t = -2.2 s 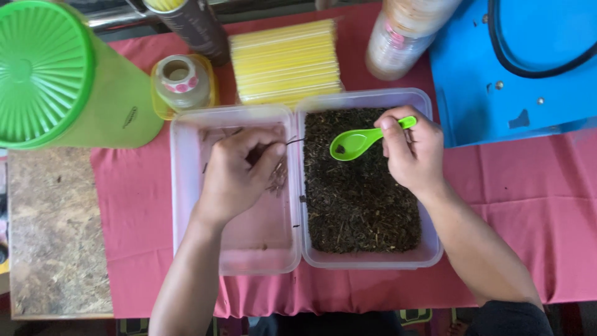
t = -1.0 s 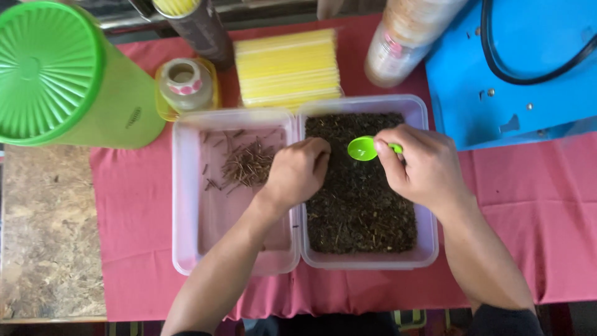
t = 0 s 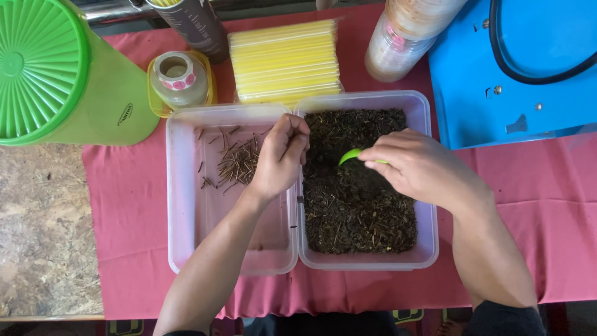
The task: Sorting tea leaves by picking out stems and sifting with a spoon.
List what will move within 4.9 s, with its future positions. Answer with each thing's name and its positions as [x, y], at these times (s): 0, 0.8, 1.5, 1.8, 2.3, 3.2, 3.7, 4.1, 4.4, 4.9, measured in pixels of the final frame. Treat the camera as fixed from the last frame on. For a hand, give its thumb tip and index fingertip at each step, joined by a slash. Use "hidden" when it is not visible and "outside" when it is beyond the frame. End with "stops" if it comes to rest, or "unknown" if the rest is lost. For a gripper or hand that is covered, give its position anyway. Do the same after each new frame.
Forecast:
green plastic spoon: [360, 154] [342, 184] [338, 171] [371, 154] [332, 173] [342, 154] [371, 152] [358, 145] [365, 145] [342, 157]
right hand: [369, 163]/[365, 165] [352, 180]/[346, 186] [344, 169]/[345, 176] [382, 155]/[375, 153] [338, 169]/[342, 176] [354, 152]/[345, 154] [380, 162]/[372, 147] [370, 147]/[358, 140] [380, 149]/[367, 145] [351, 157]/[345, 154]

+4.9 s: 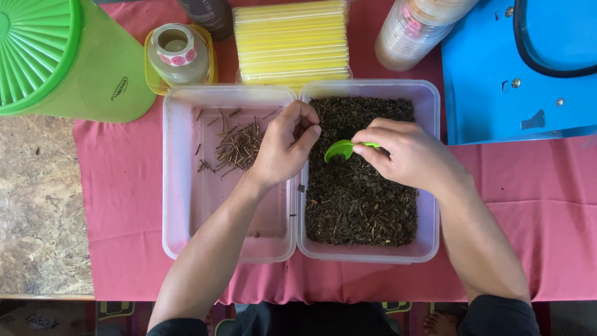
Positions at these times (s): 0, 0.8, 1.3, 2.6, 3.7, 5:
green plastic spoon: [349, 147] [350, 130] [366, 116] [395, 124] [381, 124] [364, 120]
right hand: [358, 147]/[352, 144] [358, 150]/[348, 136] [371, 132]/[359, 119] [402, 123]/[396, 123] [387, 129]/[380, 133] [374, 126]/[366, 121]

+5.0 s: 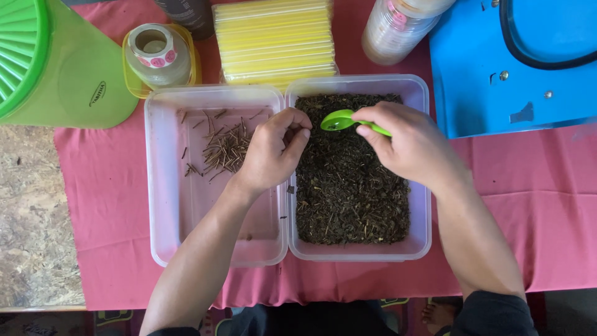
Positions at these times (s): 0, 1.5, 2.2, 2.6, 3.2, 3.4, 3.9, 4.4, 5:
green plastic spoon: [351, 119] [381, 139] [380, 137] [364, 117] [342, 140] [350, 135] [362, 123] [338, 133] [351, 130]
left hand: [305, 129]/[310, 127] [309, 138]/[318, 134] [311, 139]/[319, 138] [313, 139]/[320, 137] [311, 140]/[319, 137] [311, 138]/[319, 137] [315, 139]/[317, 137] [310, 135]/[317, 134] [306, 133]/[316, 130]
right hand: [360, 125]/[352, 119] [387, 136]/[385, 136] [377, 134]/[381, 143] [369, 126]/[370, 131] [345, 140]/[349, 145] [357, 126]/[356, 136] [374, 112]/[370, 121] [342, 135]/[346, 138] [361, 117]/[358, 127]

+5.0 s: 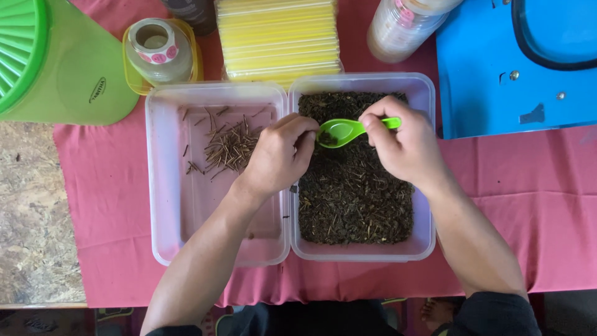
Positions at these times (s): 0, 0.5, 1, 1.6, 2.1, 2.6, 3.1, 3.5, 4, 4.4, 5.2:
green plastic spoon: [356, 129] [357, 115] [346, 129] [347, 118] [345, 134] [359, 125] [363, 126] [368, 124] [376, 106] [373, 144] [392, 155]
left hand: [310, 132]/[321, 129] [309, 129]/[317, 125] [309, 130]/[319, 126] [310, 130]/[319, 127] [310, 131]/[320, 128] [311, 129]/[319, 127] [324, 136]/[317, 134] [318, 134]/[317, 137] [317, 137]/[319, 138] [315, 136]/[317, 135] [318, 129]/[305, 143]
right hand: [367, 116]/[363, 126] [365, 117]/[361, 125] [354, 130]/[351, 137] [351, 128]/[352, 128] [349, 130]/[354, 136] [369, 111]/[368, 120] [377, 112]/[373, 120] [381, 117]/[373, 123] [382, 116]/[388, 120] [381, 146]/[383, 146] [399, 142]/[402, 147]

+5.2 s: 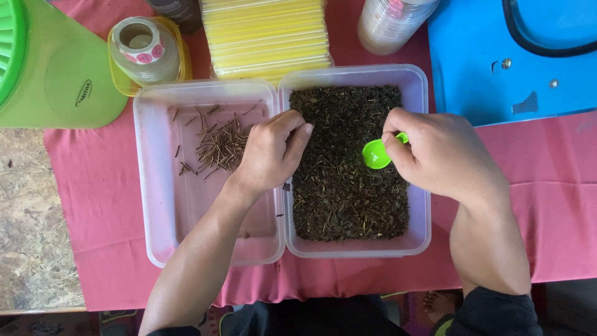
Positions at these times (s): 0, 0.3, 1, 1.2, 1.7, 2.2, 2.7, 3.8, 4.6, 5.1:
green plastic spoon: [383, 149] [358, 156] [364, 134] [390, 125] [376, 118] [385, 102] [365, 131] [358, 154] [350, 151] [366, 132]
left hand: [307, 126]/[295, 140] [311, 129]/[306, 135] [305, 126]/[311, 124] [302, 129]/[311, 124] [302, 129]/[306, 123] [302, 126]/[309, 125] [300, 125]/[308, 123] [301, 125]/[307, 122] [301, 125]/[310, 119] [308, 128]/[314, 127]
right hand: [390, 136]/[393, 141] [364, 145]/[370, 152] [371, 125]/[368, 133] [399, 112]/[405, 122] [377, 125]/[387, 127] [392, 111]/[393, 109] [354, 133]/[363, 144] [364, 147]/[372, 156] [352, 136]/[357, 144] [375, 116]/[374, 122]

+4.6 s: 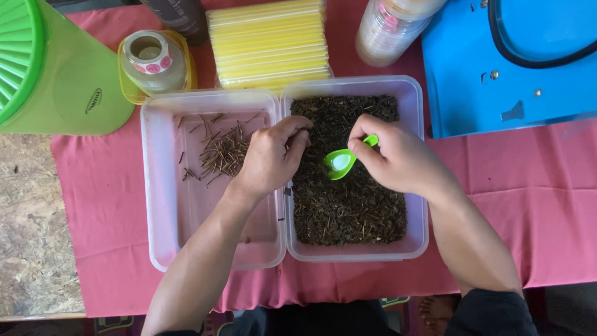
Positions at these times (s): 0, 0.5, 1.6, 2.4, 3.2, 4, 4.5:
green plastic spoon: [350, 156] [365, 138] [365, 127] [372, 124] [357, 141] [338, 169] [332, 177]
thin brown tea stem: hidden [330, 150] [324, 143] [322, 138] hidden hidden hidden
left hand: [302, 131]/[311, 125] [309, 134]/[315, 133] [319, 148]/[315, 147] [319, 144]/[318, 143] [243, 153]/[253, 160] [276, 150]/[284, 138] [304, 125]/[313, 124]
right hand: [352, 142]/[357, 149] [373, 122]/[373, 128] [380, 113]/[376, 122] [384, 110]/[382, 115] [369, 126]/[366, 133] [346, 159]/[336, 165] [341, 181]/[335, 184]

